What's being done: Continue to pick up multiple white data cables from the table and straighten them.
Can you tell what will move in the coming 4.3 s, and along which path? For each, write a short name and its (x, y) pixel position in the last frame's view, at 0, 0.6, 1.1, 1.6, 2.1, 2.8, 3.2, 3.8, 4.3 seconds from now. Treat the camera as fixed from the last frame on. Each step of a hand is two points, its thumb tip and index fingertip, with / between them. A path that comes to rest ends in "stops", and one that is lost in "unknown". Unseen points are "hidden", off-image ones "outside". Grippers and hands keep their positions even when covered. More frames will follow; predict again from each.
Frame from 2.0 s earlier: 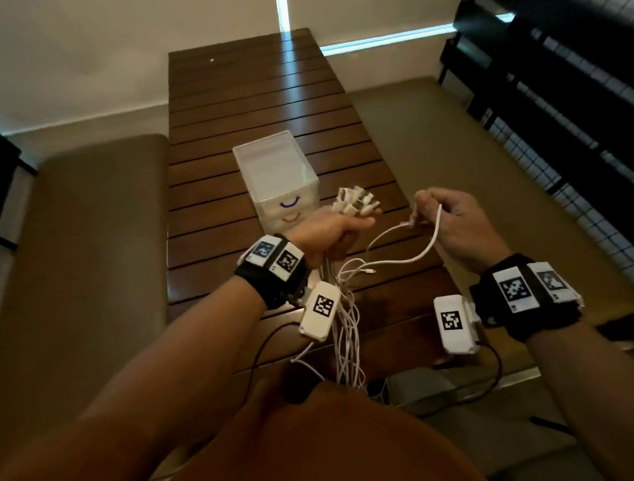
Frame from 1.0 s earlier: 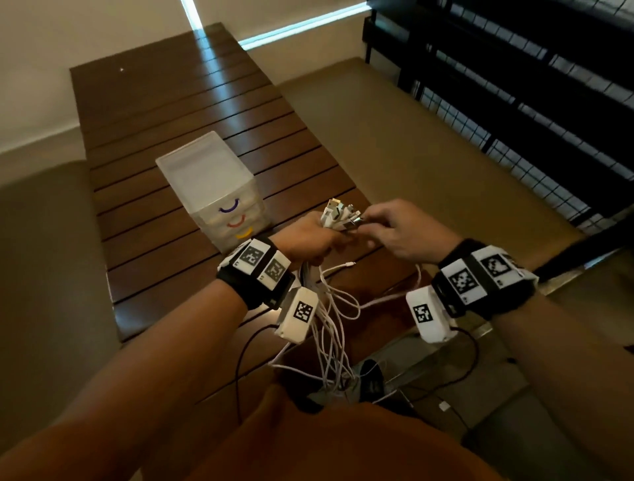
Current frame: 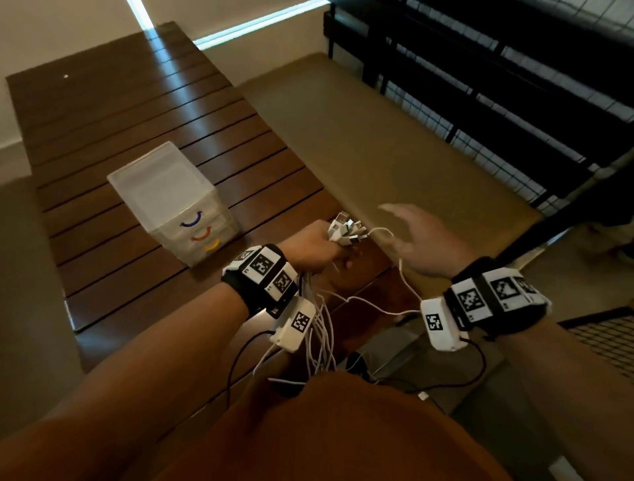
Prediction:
bundle of white data cables: (319, 298) (363, 285) (380, 282) (416, 258) (440, 232) (464, 226) (426, 217) (503, 245) (492, 139)
left hand: (353, 248)/(353, 255) (384, 240)/(388, 240) (424, 219)/(430, 226) (457, 185)/(468, 207) (469, 126)/(485, 154) (517, 136)/(517, 176) (459, 106)/(451, 130) (492, 232)/(481, 201) (532, 73)/(543, 65)
right hand: (384, 239)/(377, 216) (456, 250)/(451, 248) (477, 307)/(472, 319) (382, 289)/(388, 268) (440, 299)/(463, 313) (425, 228)/(431, 250) (435, 265)/(446, 282) (489, 217)/(488, 216) (436, 310)/(443, 323)

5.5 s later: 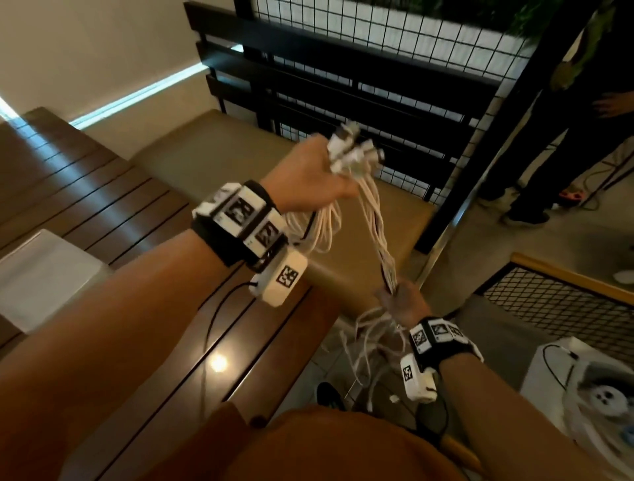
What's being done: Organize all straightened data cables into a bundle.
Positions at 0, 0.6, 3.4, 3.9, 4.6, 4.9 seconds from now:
bundle of white data cables: (367, 203) (340, 272) (245, 366) (172, 352) (156, 312) (140, 304)
left hand: (354, 181)/(358, 177) (362, 221)/(362, 238) (112, 326)/(133, 308) (93, 313)/(106, 322) (88, 316)/(92, 348) (79, 319)/(90, 341)
right hand: (371, 290)/(380, 297) (329, 294)/(327, 270) (41, 339)/(55, 338) (80, 312)/(66, 319) (113, 337)/(113, 332) (98, 316)/(95, 322)

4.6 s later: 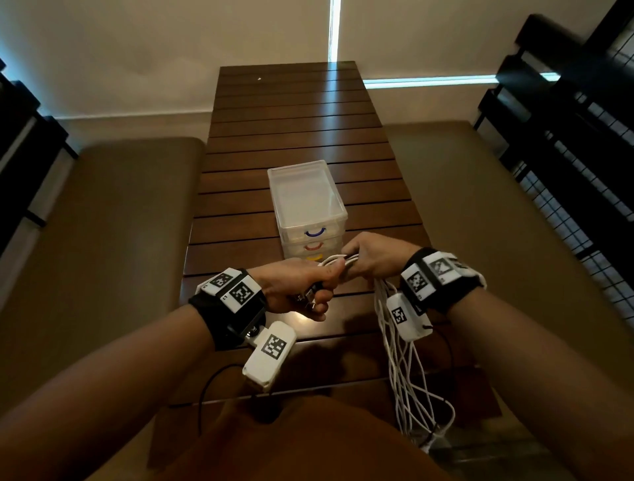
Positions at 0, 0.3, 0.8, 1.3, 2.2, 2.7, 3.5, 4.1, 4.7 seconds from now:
bundle of white data cables: (380, 293) (374, 277) (349, 245) (343, 250) (338, 261) (318, 255) (301, 237) (298, 244) (307, 257)
left hand: (345, 260)/(330, 284) (338, 257)/(329, 276) (370, 256)/(353, 267) (355, 276)/(355, 278) (355, 267)/(354, 272) (331, 211)/(336, 233) (279, 189)/(287, 195) (277, 202)/(282, 210) (319, 216)/(315, 253)
right hand: (333, 279)/(339, 278) (339, 259)/(336, 263) (323, 193)/(332, 204) (312, 187)/(332, 201) (338, 158)/(337, 209) (312, 243)/(305, 230) (326, 268)/(324, 276) (321, 272)/(330, 297) (321, 239)/(316, 237)

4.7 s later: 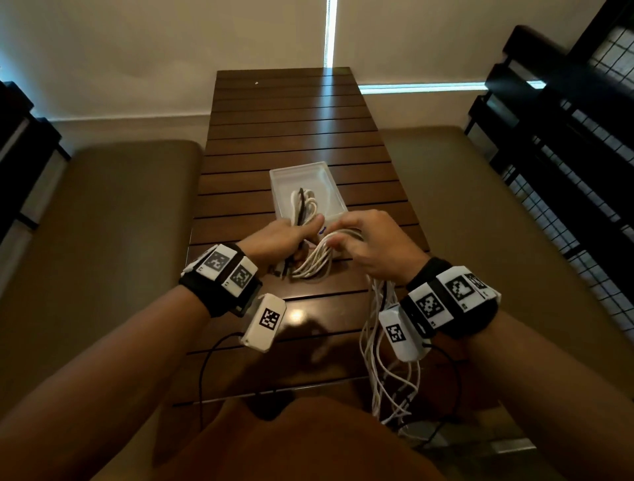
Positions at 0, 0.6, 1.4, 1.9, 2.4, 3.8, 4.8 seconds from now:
bundle of white data cables: (313, 253) (321, 242) (332, 230) (344, 227) (346, 238) (337, 253) (282, 212)
left hand: (324, 214)/(321, 250) (332, 268)/(344, 268) (359, 242)/(359, 247) (378, 258)/(374, 254) (367, 267)/(367, 267) (358, 249)/(372, 243) (282, 168)/(278, 188)
right hand: (328, 235)/(322, 233) (316, 235)/(332, 216) (320, 210)/(328, 171) (334, 175)/(331, 175) (320, 201)/(316, 189) (334, 143)/(320, 161) (314, 228)/(310, 243)

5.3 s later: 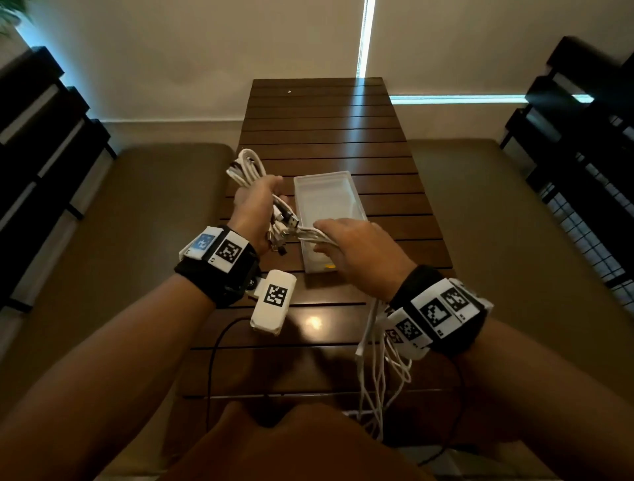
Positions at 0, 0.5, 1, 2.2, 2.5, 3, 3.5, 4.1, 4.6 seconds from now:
bundle of white data cables: (277, 216) (281, 226) (302, 236) (316, 215) (314, 221) (333, 233) (340, 236) (342, 244) (334, 247)
left hand: (282, 181)/(279, 190) (305, 197)/(299, 217) (325, 211)/(328, 243) (341, 231)/(338, 235) (340, 237)/(339, 244) (361, 250)/(359, 254) (365, 261)/(355, 262) (368, 254)/(379, 239) (363, 242)/(370, 236)
right hand: (313, 241)/(312, 231) (305, 237)/(294, 225) (306, 247)/(309, 229) (324, 177)/(323, 144) (328, 172)/(324, 141) (310, 182)/(309, 183) (323, 163)/(318, 198) (334, 151)/(335, 176) (323, 138)/(324, 162)

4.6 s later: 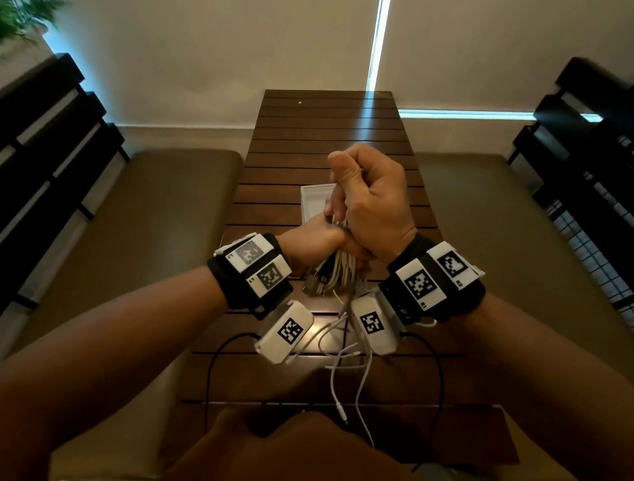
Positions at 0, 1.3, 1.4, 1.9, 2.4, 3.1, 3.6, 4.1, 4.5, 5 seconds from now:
bundle of white data cables: (339, 258) (290, 226) (292, 226) (306, 241) (305, 246) (313, 238) (315, 256) (321, 266) (320, 267) (324, 256)
left hand: (367, 254)/(374, 248) (301, 196)/(296, 200) (309, 199)/(304, 202) (331, 221)/(324, 250) (320, 272)/(324, 264) (331, 247)/(340, 239) (333, 263)/(342, 255) (339, 248)/(333, 223) (346, 268)/(346, 264) (343, 260)/(349, 248)
right hand: (332, 152)/(332, 175) (321, 271)/(326, 266) (323, 263)/(323, 259) (321, 249)/(338, 216) (318, 239)/(320, 216) (329, 185)/(322, 169) (320, 209)/(325, 184) (287, 201)/(319, 227) (315, 199)/(329, 239) (327, 191)/(316, 183)

